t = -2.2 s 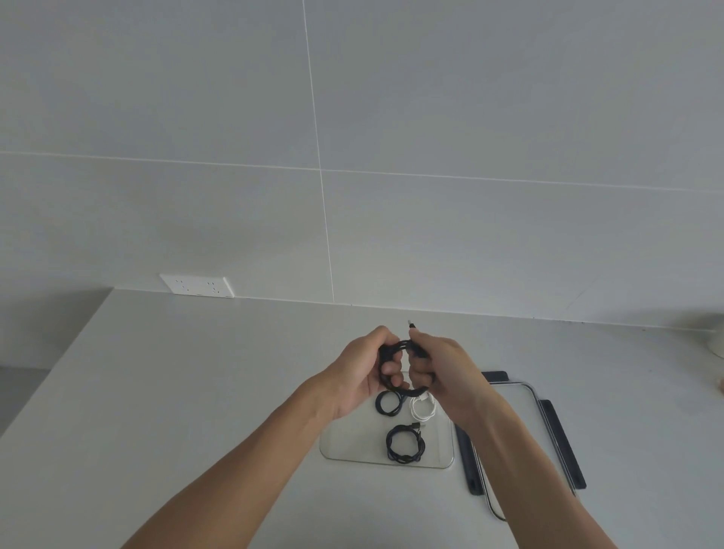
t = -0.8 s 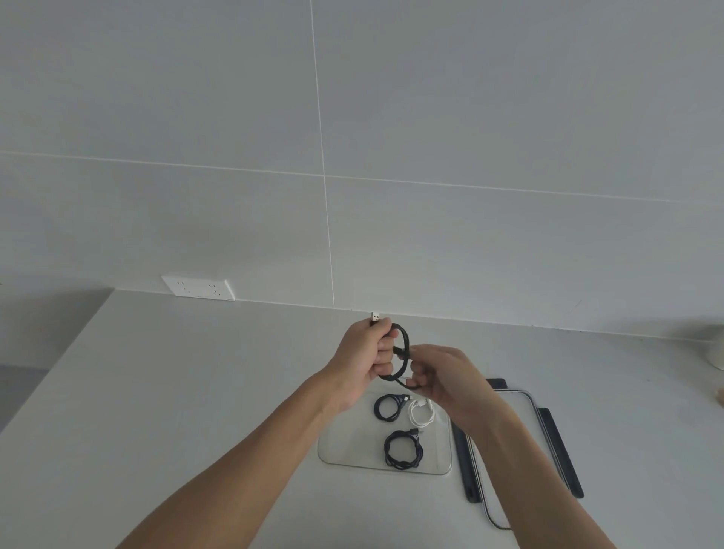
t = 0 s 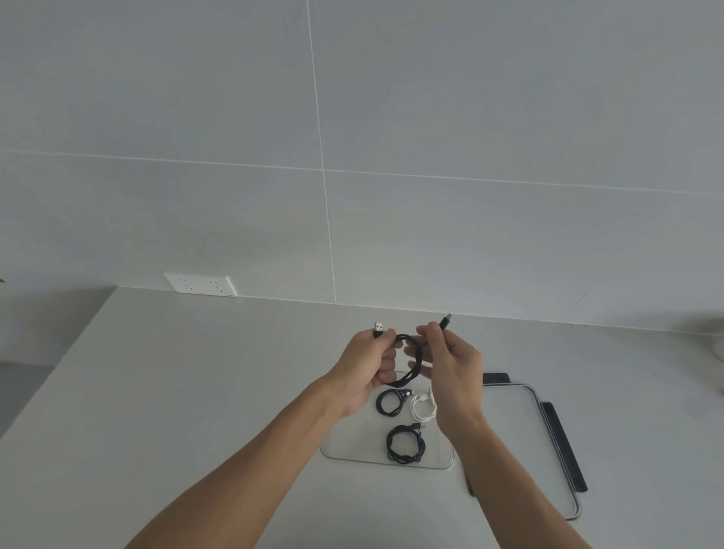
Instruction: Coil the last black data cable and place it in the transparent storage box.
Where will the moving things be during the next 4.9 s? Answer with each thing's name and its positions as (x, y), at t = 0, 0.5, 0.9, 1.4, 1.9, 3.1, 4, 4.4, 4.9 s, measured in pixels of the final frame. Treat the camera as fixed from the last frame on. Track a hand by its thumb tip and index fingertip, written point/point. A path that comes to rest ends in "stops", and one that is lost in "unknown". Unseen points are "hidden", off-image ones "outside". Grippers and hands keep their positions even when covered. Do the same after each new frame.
black data cable: (403, 360) (397, 370) (394, 365) (394, 367) (395, 361) (387, 376) (367, 410) (367, 412) (358, 416)
left hand: (392, 333)/(399, 346) (397, 336)/(396, 349) (399, 326)/(394, 339) (401, 324)/(399, 333) (397, 326)/(394, 333) (377, 362)/(381, 337) (347, 405)/(357, 408) (355, 404)/(358, 401) (356, 412)/(355, 412)
right hand: (432, 325)/(414, 337) (410, 351)/(399, 358) (407, 360)/(389, 360) (405, 359)/(393, 366) (399, 357)/(404, 345) (394, 374)/(400, 367) (383, 415)/(379, 415) (374, 421)/(370, 425) (383, 422)/(376, 428)

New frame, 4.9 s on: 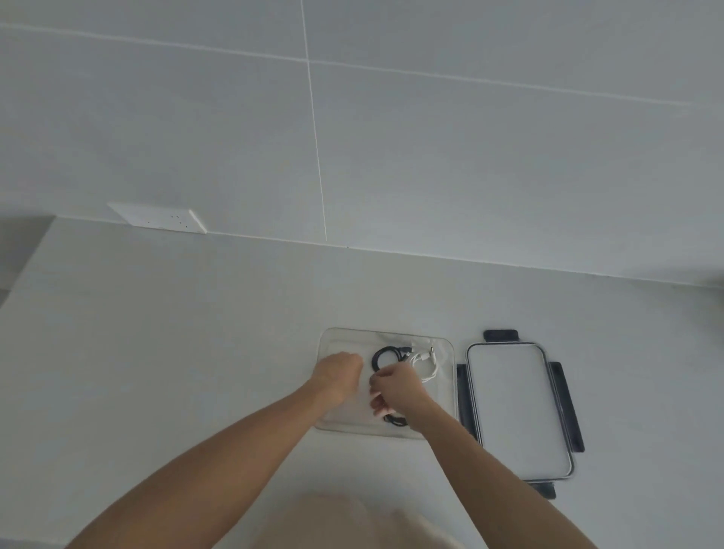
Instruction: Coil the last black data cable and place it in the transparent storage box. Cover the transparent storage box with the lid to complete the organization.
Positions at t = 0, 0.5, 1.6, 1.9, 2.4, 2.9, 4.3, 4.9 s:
clear lid with black latches: (518, 409) (518, 409) (576, 405) (562, 335) (398, 370) (386, 382) stops
left hand: (349, 375)/(349, 373) (528, 422)/(509, 412) (600, 397)/(613, 415) (463, 307)/(413, 279) (329, 361)/(324, 380) (317, 368)/(312, 381) (375, 423)/(346, 350) (370, 448)/(352, 367)
right hand: (379, 387)/(372, 393) (517, 442)/(522, 400) (646, 478)/(648, 473) (682, 400)/(668, 403) (479, 362)/(475, 370) (459, 381)/(472, 403) (429, 357)/(429, 324) (398, 357)/(405, 322)

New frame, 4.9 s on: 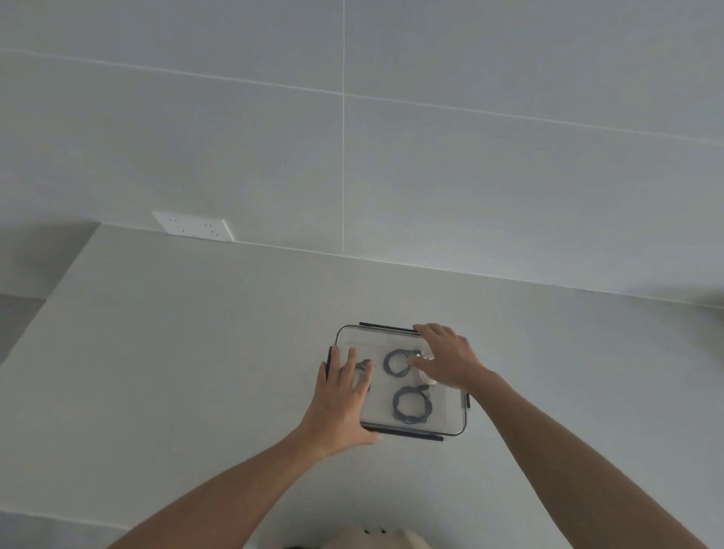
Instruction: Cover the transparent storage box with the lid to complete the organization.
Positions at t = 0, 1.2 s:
clear lid with black latches: (398, 379) (404, 340)
transparent storage box: (397, 386) (404, 347)
left hand: (383, 438)/(367, 363) (376, 362)/(342, 319)
right hand: (409, 355)/(416, 325) (461, 366)/(459, 364)

